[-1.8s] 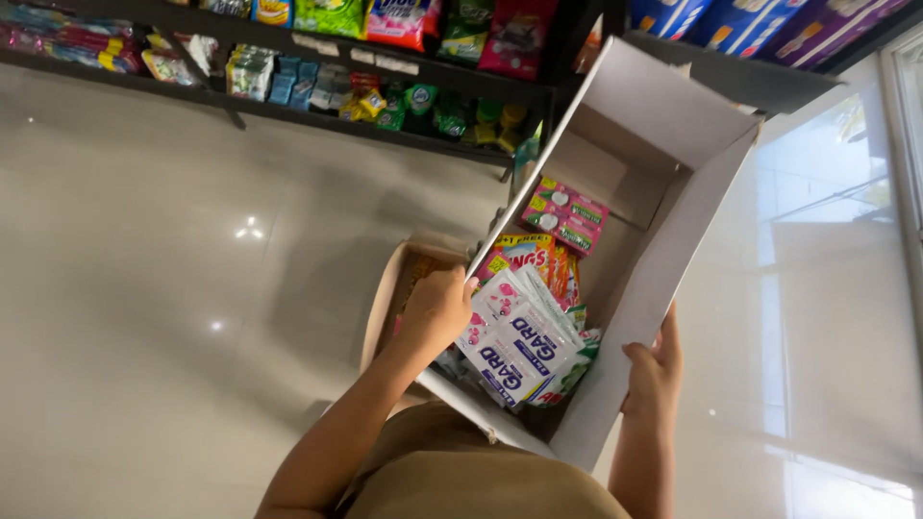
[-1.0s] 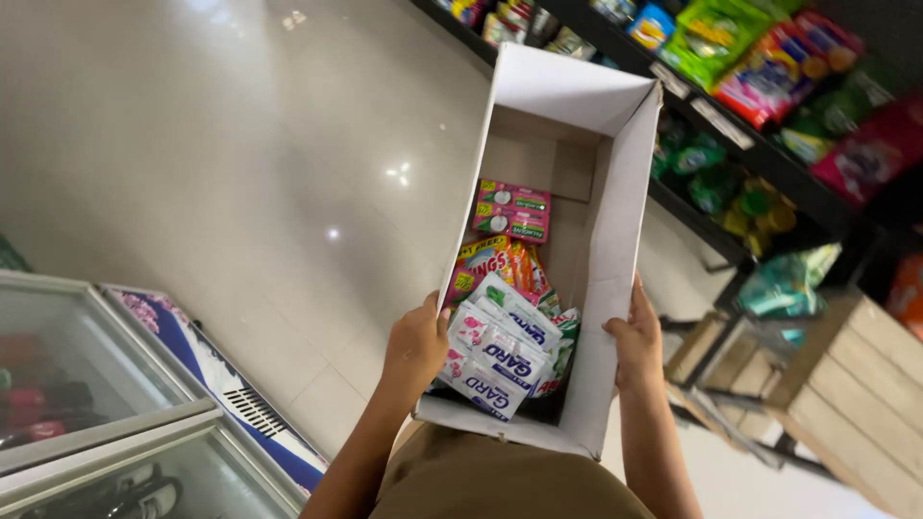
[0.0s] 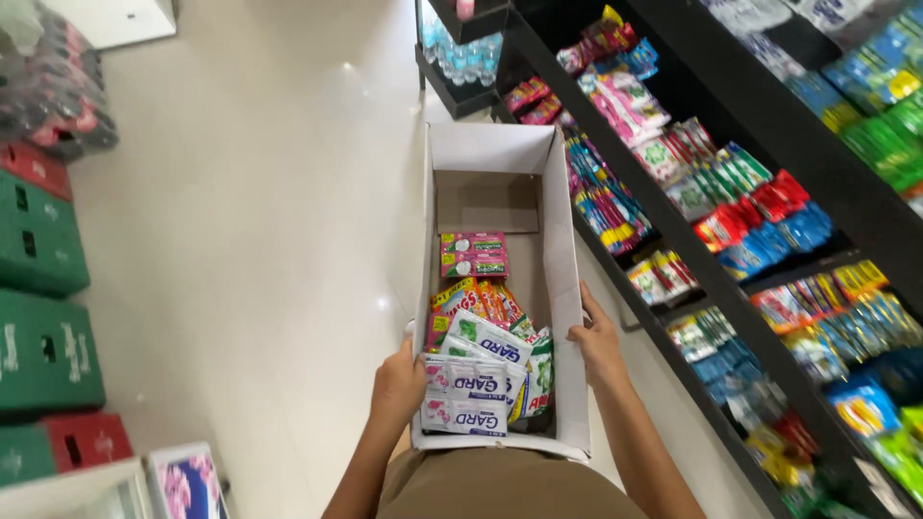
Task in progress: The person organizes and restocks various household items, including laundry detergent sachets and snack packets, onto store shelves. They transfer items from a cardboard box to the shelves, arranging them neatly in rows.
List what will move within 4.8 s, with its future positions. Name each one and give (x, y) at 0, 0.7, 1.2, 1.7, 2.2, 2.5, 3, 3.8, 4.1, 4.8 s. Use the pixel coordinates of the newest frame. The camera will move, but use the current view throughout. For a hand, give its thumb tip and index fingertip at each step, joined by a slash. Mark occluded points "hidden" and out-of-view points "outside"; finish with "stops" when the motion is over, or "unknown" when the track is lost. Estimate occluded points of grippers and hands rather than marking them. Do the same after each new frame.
white cardboard box: (498, 288) (487, 287) (153, 102) outside outside outside outside stops
white and pink Gard sachet stack: (464, 396) (431, 367) (275, 251) (152, 144) (104, 102) (120, 112) (73, 73) (77, 66) (87, 65) (99, 56)
white and green Gard sachet stack: (487, 343) (470, 330) (296, 215) (161, 109) (110, 67) (126, 77) (100, 55) (137, 86) (121, 79) (89, 32)
pink Palmolive sachet stack: (473, 255) (492, 261) (334, 171) (202, 79) (149, 45) hidden hidden hidden hidden hidden
Ariel detergent sachet stack: (535, 381) (493, 382) (215, 197) (54, 62) (3, 2) (31, 23) outside stops
left hand: (420, 357)/(416, 343) (411, 316)/(411, 314) (260, 211)/(262, 208) (141, 111)/(141, 110) (95, 76)/(97, 73) (114, 94)/(112, 93) (74, 63)/(80, 45) (71, 71)/(67, 67) (77, 60)/(86, 63) (79, 48)/(101, 53)
right hand: (572, 338)/(579, 282) (562, 362)/(587, 315) (367, 253)/(398, 222) (227, 145)/(252, 121) (167, 101)/(193, 79) (184, 104)/(203, 83) (113, 104)/(132, 95) (149, 111)/(161, 105) (108, 97)/(123, 94) (105, 55)/(126, 50)

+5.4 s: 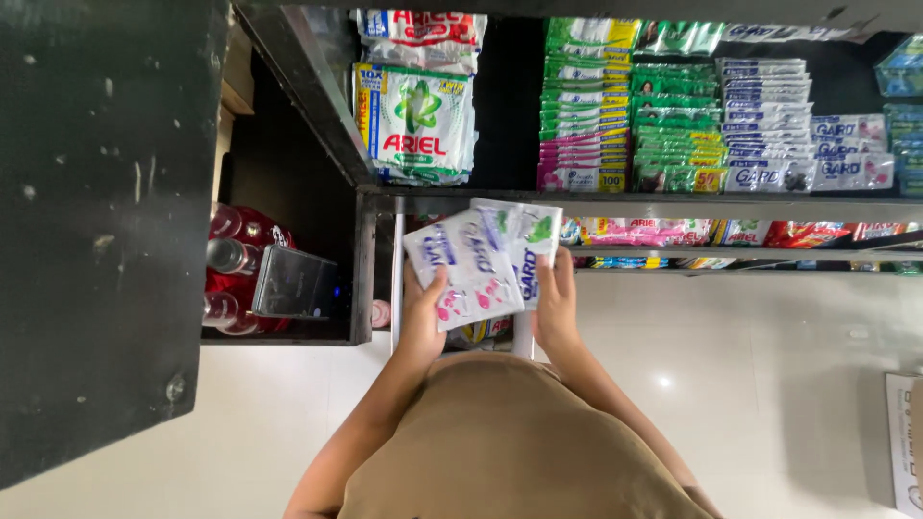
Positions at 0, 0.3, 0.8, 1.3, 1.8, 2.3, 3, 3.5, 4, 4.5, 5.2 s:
white and pink Gard sachet stack: (463, 270) (431, 261) (425, 215) (381, 240) (384, 264) (390, 253) (398, 229) (409, 219) (426, 195) (513, 207) (473, 217)
white and green Gard sachet stack: (519, 248) (571, 242) (503, 223) (438, 260) (422, 286) (431, 281) (440, 262) (452, 254) (471, 227) (569, 203) (536, 198)
white and green Gard twin sachet: (454, 317) (454, 317) (454, 317) (454, 317) (522, 254) (585, 195) (500, 129) (510, 136) (524, 133) stops
left hand: (446, 269)/(437, 253) (407, 265)/(416, 243) (425, 251)/(419, 220) (428, 282)/(368, 257) (414, 301)/(354, 273) (417, 292)/(365, 262) (421, 263)/(383, 240) (433, 253)/(396, 228) (440, 222)/(420, 205) (416, 229)/(433, 180) (468, 223)/(457, 209)
right hand: (542, 259)/(538, 250) (593, 263)/(609, 233) (510, 267)/(507, 251) (498, 258)/(486, 243) (455, 285)/(458, 254) (604, 221)/(618, 175) (546, 128)/(536, 128) (554, 158)/(540, 154) (570, 180)/(560, 166) (601, 209)/(603, 162) (549, 205)/(565, 179)

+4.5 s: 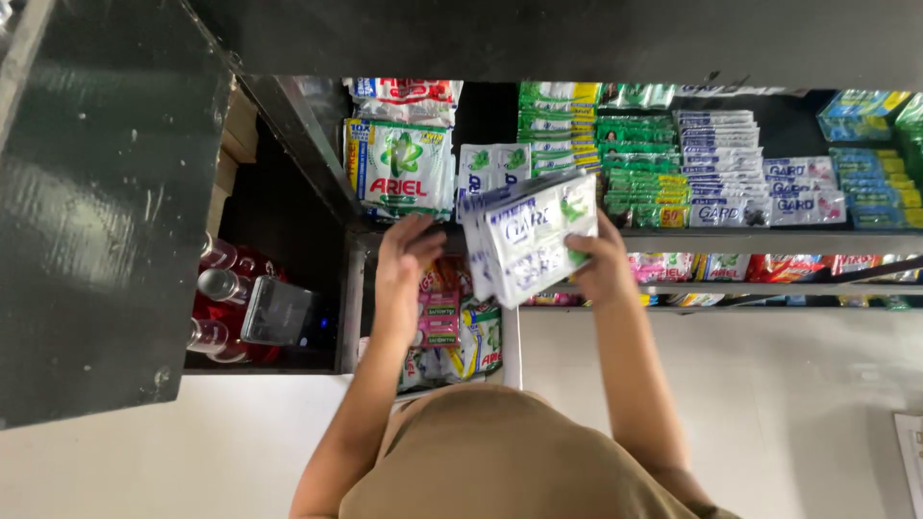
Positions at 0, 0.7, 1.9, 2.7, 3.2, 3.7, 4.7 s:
white and pink Gard sachet stack: (490, 242) (453, 252) (488, 180) (490, 179) (490, 179) (490, 179) hidden
white and green Gard sachet stack: (541, 238) (510, 233) hidden hidden hidden hidden hidden
pink Palmolive sachet stack: (436, 317) (436, 317) (438, 319) (456, 325) (481, 313) (470, 315) (458, 169)
left hand: (396, 259)/(415, 218) (449, 258)/(440, 245) (436, 304)/(434, 287) (451, 329)/(455, 298) (466, 310)/(464, 283) (473, 330)/(475, 301) (445, 284)/(426, 277)
right hand: (571, 243)/(572, 202) (524, 240)/(538, 217) (498, 195)/(536, 172) (491, 333)/(496, 291) (507, 300)/(517, 275) (518, 309)/(510, 268) (499, 211)/(544, 181)

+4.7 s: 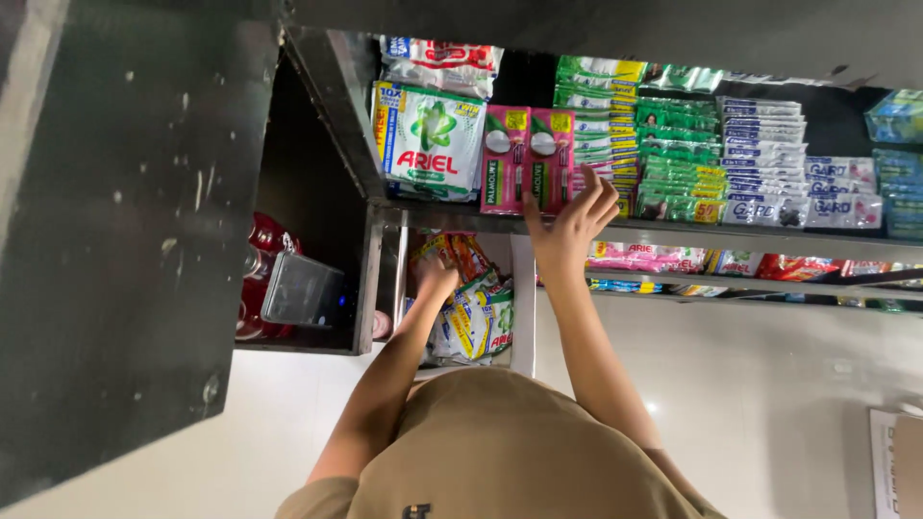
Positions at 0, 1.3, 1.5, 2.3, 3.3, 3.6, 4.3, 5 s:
pink Palmolive sachet stack: (526, 160) (529, 202) stops
pink Palmolive sachets: (430, 267) (441, 278) (466, 295) (485, 318) (534, 150) stops
Ariel detergent sachet stack: (479, 323) (479, 323) (479, 323) (479, 323) (479, 323) (479, 323) (488, 306) (500, 312)
left hand: (455, 260)/(436, 252) (429, 295)/(454, 293) (449, 309)/(423, 282) (460, 300)/(475, 275) (513, 212)/(530, 179) (482, 285)/(462, 269) (488, 325)/(474, 305) (509, 336)/(486, 303)
right hand: (530, 195)/(584, 167) (477, 292)/(453, 261) (518, 296)/(480, 272) (517, 308)/(526, 245) (566, 167)/(579, 134) (551, 277)/(558, 271) (559, 303)/(561, 289) (528, 300)/(525, 293)

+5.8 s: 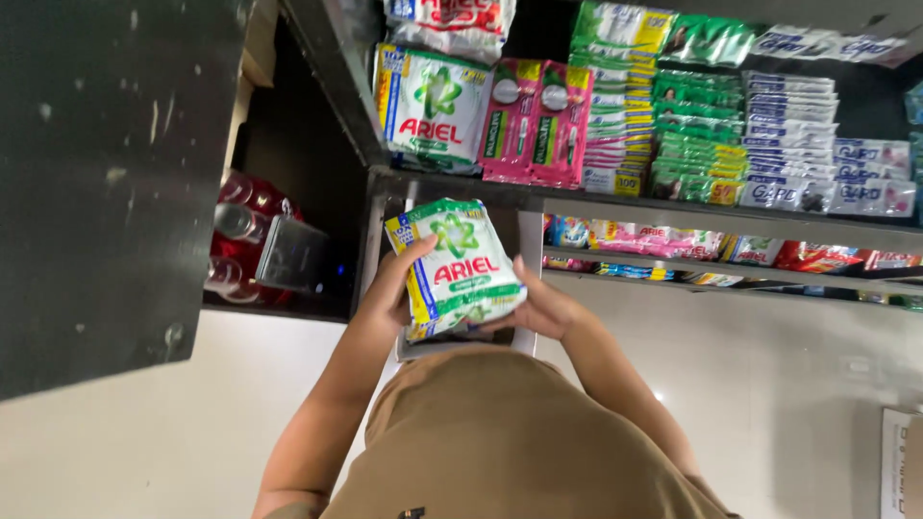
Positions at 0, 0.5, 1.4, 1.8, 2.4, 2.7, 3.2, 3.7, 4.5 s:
Ariel detergent sachet stack: (456, 268) (460, 293) (453, 86) (427, 106) (440, 78) (448, 81) (441, 115) stops
Ariel detergent sachet stack: (450, 318) (450, 318) (450, 318) (450, 318) (450, 318) (450, 318) (450, 318) (467, 307) (471, 311)
left hand: (433, 244)/(449, 240) (446, 288)/(427, 265) (475, 154)/(435, 86) (440, 148)/(449, 95) (443, 136)/(462, 76) (445, 130)/(456, 71) (453, 248)/(448, 230) (442, 286)/(439, 276) (445, 300)/(436, 280)
right hand: (518, 262)/(479, 272) (495, 280)/(493, 247) (506, 45)/outside (460, 143)/(463, 79) (487, 142)/(518, 93) (491, 141)/(518, 96) (501, 222)/(505, 214) (487, 306)/(491, 295) (483, 306)/(482, 282)

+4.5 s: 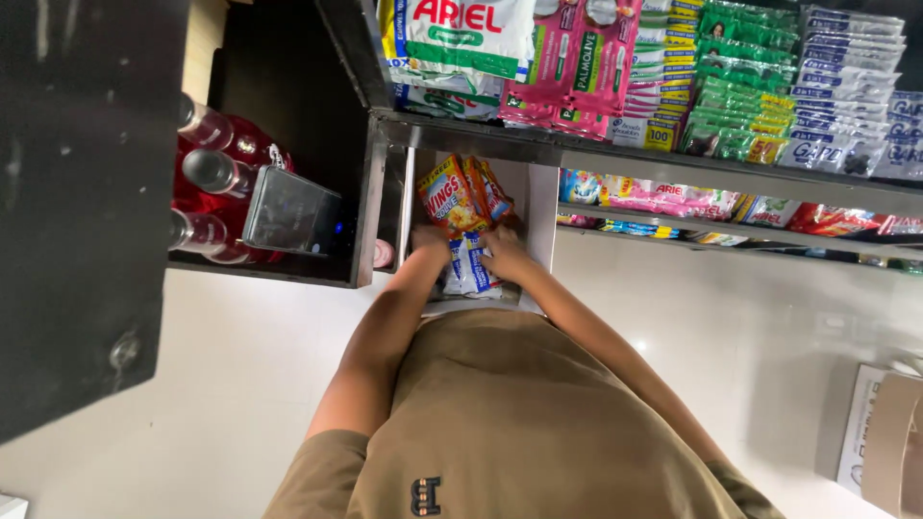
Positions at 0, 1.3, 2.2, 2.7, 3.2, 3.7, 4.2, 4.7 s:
Ariel detergent sachet stack: (469, 265) (487, 272) (501, 233) (496, 241) (500, 244) (515, 175) (464, 5) outside
left hand: (441, 252)/(431, 230) (460, 288)/(461, 223) (456, 231)/(454, 206) (444, 238)/(421, 200) (478, 230)/(426, 178) (467, 114)/(365, 36) (439, 83)/outside (455, 52)/outside
right hand: (481, 259)/(481, 235) (519, 229)/(477, 228) (499, 278)/(528, 207) (529, 263)/(513, 212) (526, 215)/(525, 200) (529, 150)/(578, 85) outside outside

